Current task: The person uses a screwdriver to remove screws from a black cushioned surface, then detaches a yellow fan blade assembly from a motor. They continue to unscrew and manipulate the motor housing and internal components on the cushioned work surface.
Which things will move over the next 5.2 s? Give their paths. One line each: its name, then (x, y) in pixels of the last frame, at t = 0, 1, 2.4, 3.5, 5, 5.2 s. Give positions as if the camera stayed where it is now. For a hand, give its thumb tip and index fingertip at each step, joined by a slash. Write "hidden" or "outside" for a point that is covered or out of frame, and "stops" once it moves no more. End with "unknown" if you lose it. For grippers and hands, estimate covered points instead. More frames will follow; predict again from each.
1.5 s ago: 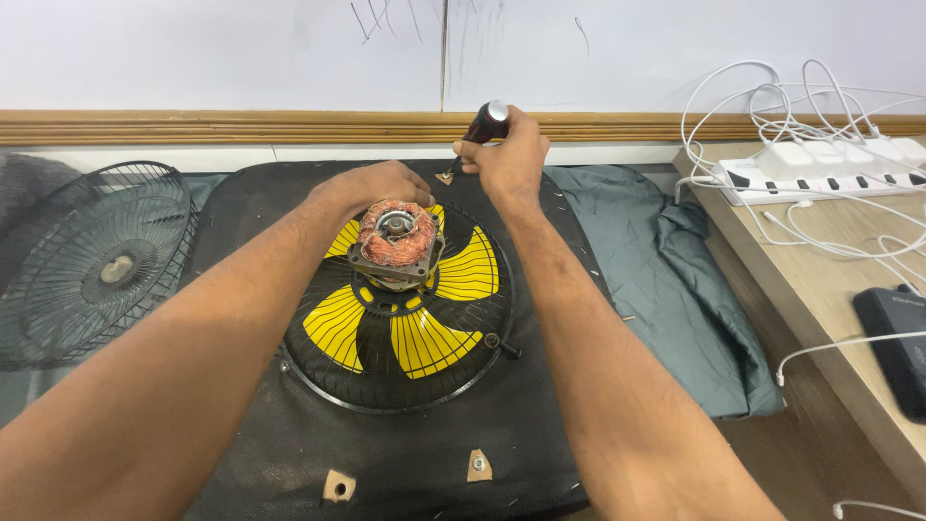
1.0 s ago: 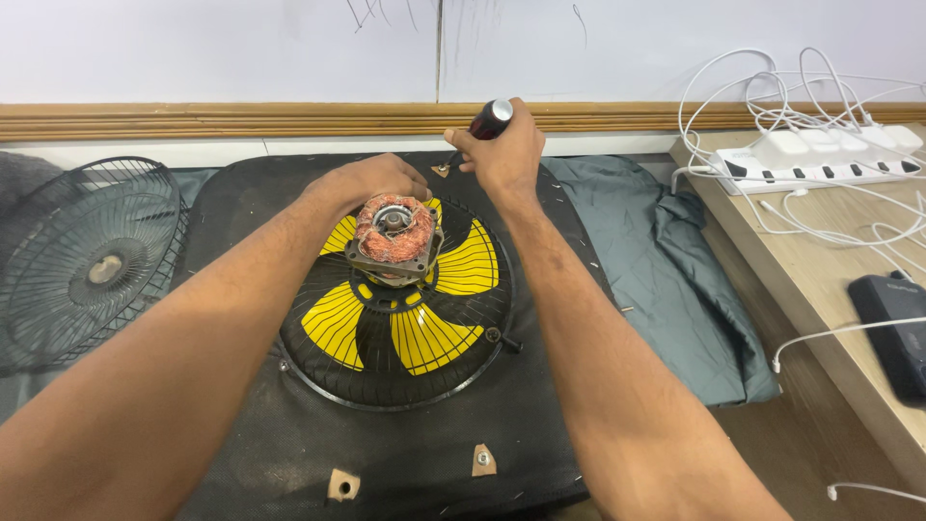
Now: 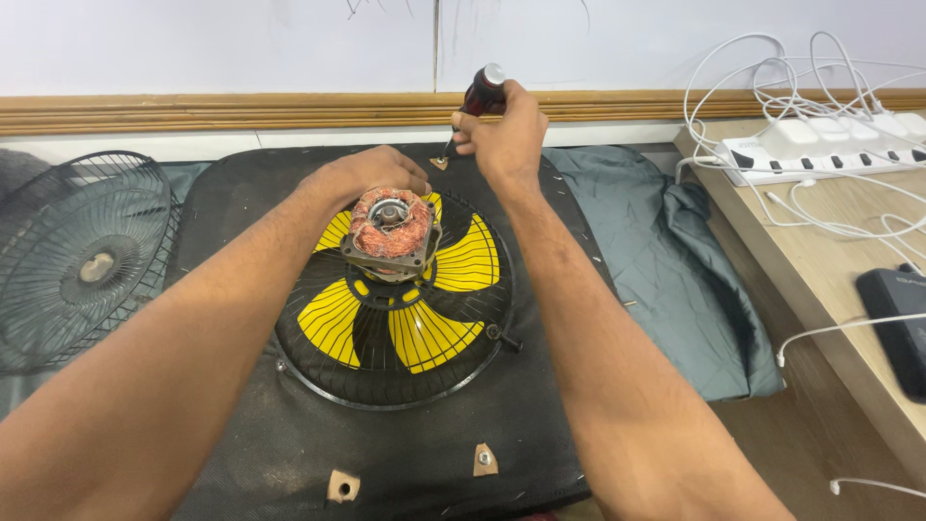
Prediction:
red and black screwdriver: (473, 107) (481, 127) (477, 126) (464, 121) (475, 116) (478, 121)
left hand: (425, 192)/(424, 185) (418, 186)/(420, 182) (422, 281)/(370, 192) (419, 273)/(365, 194) stops
right hand: (457, 114)/(476, 102) (455, 128)/(482, 119) (458, 129)/(475, 115) (447, 130)/(451, 109) (462, 121)/(475, 104) (455, 119)/(479, 115)

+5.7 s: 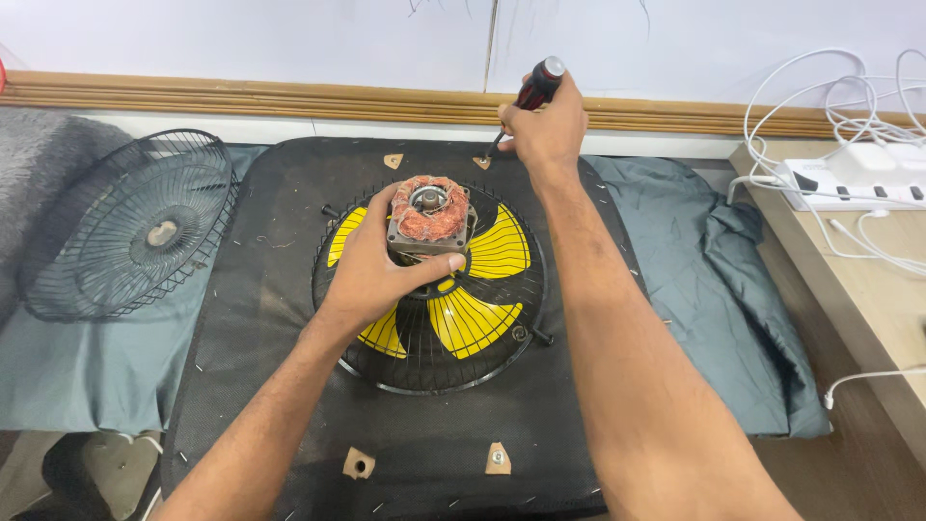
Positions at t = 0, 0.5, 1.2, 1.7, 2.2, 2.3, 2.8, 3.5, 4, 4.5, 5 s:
red and black screwdriver: (527, 101) (516, 101) (526, 123) (577, 82) (583, 132) (580, 130) (556, 131) (598, 136) (608, 180) (557, 141) (609, 219)
fan motor with yellow blades and black grille: (430, 266) (426, 265) (427, 266) (439, 252) (437, 250) (438, 251) (439, 250) (438, 252) (438, 250) (439, 242) (444, 248)
left hand: (458, 262)/(413, 187) (454, 260)/(408, 187) (456, 261)/(410, 188) (471, 242)/(425, 179) (470, 243)/(416, 175) (471, 245)/(417, 176) (472, 244)/(413, 175) (471, 257)/(409, 175) (471, 241)/(398, 184) (480, 228)/(397, 185) (455, 268)/(414, 170)
right hand: (505, 109)/(526, 91) (501, 112)/(515, 92) (502, 126)/(531, 117) (559, 56)/(575, 71) (591, 86)/(586, 108) (583, 85)/(581, 111) (557, 85)/(565, 101) (619, 91)/(610, 113) (632, 142)/(621, 158) (554, 109)/(565, 111) (643, 183)/(631, 197)

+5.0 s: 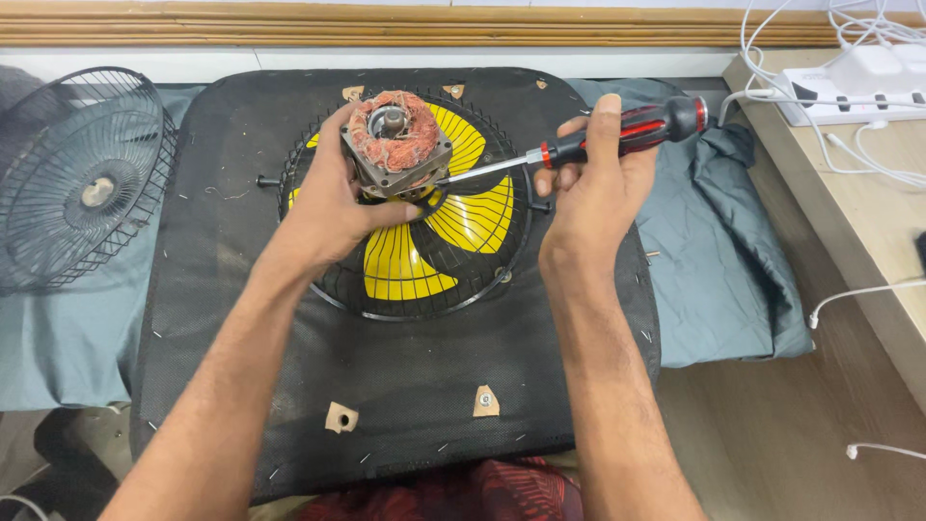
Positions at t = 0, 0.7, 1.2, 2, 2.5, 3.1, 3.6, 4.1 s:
red and black screwdriver: (579, 146) (560, 164) (560, 163) (547, 91) (570, 96) (519, 127) (518, 136) (534, 127)
left hand: (416, 214)/(363, 105) (432, 176)/(345, 138) (394, 193)/(347, 142) (428, 200)/(357, 102) (437, 203)/(362, 106) (443, 193)/(347, 103) (445, 206)/(340, 119) (439, 207)/(342, 120)
right hand: (614, 101)/(602, 120) (589, 129)/(576, 138) (592, 134)/(575, 143) (530, 57)/(549, 61) (570, 51)/(583, 60) (496, 113)/(535, 95) (482, 136)/(511, 122) (513, 104)/(526, 111)

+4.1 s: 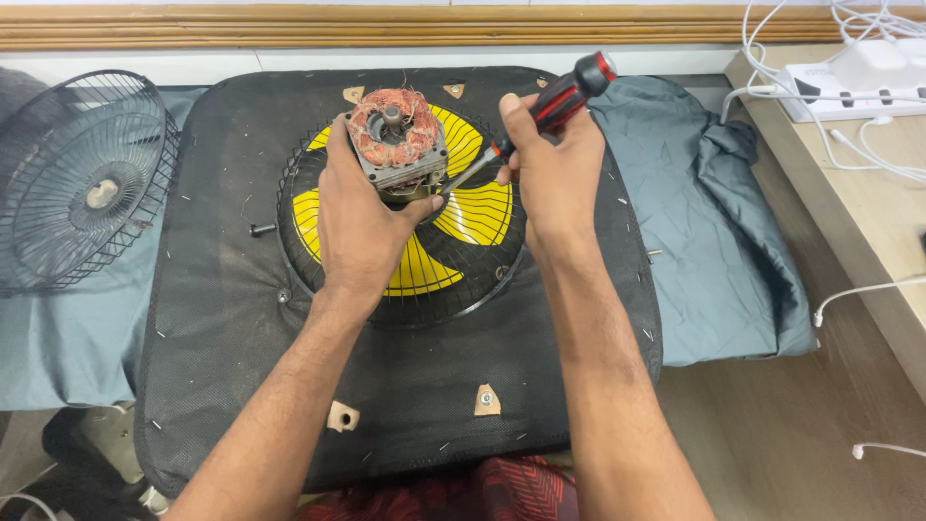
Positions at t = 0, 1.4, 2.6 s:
red and black screwdriver: (531, 123) (552, 121) (558, 161)
right hand: (509, 100)/(523, 107) (525, 120)/(566, 99) (535, 137)/(558, 147)

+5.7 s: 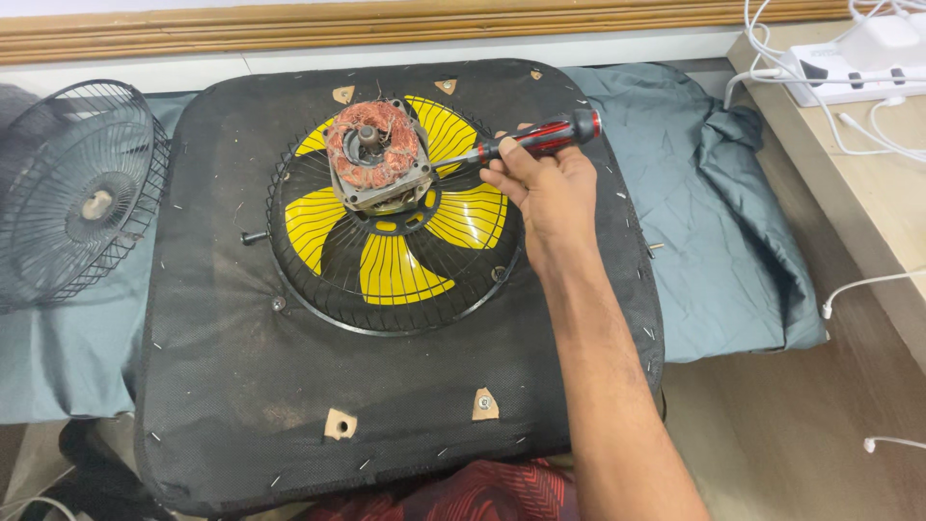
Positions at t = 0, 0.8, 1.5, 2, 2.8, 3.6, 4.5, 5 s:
red and black screwdriver: (521, 142) (519, 145) (579, 97) (554, 42) (462, 9) outside outside outside
right hand: (509, 140)/(520, 135) (518, 143)/(530, 130) (590, 73)/(617, 67) (551, 12)/outside (438, 5)/outside outside (453, 10)/outside outside

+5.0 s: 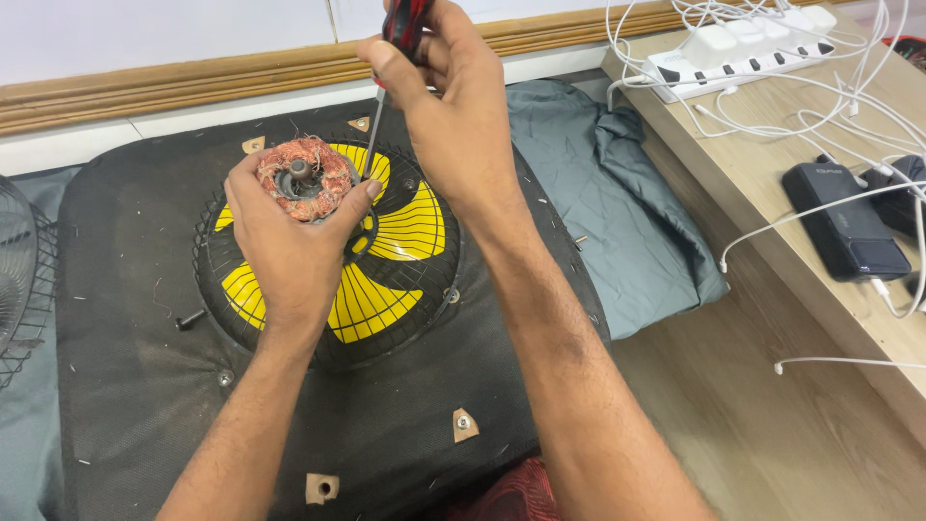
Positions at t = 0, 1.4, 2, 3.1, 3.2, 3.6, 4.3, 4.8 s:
red and black screwdriver: (394, 46) (378, 53) (359, 65) (380, 64) (375, 62) (361, 58) (372, 68) (374, 70)
left hand: (372, 188)/(268, 155) (368, 187)/(268, 155) (370, 187)/(271, 157) (361, 191)/(264, 158) stops
right hand: (373, 54)/(385, 14) (349, 63)/(368, 26) (335, 50)/(341, 30) (362, 56)/(365, 27) (354, 57)/(367, 26) (354, 63)/(357, 23) (343, 65)/(355, 30) (368, 63)/(370, 25)

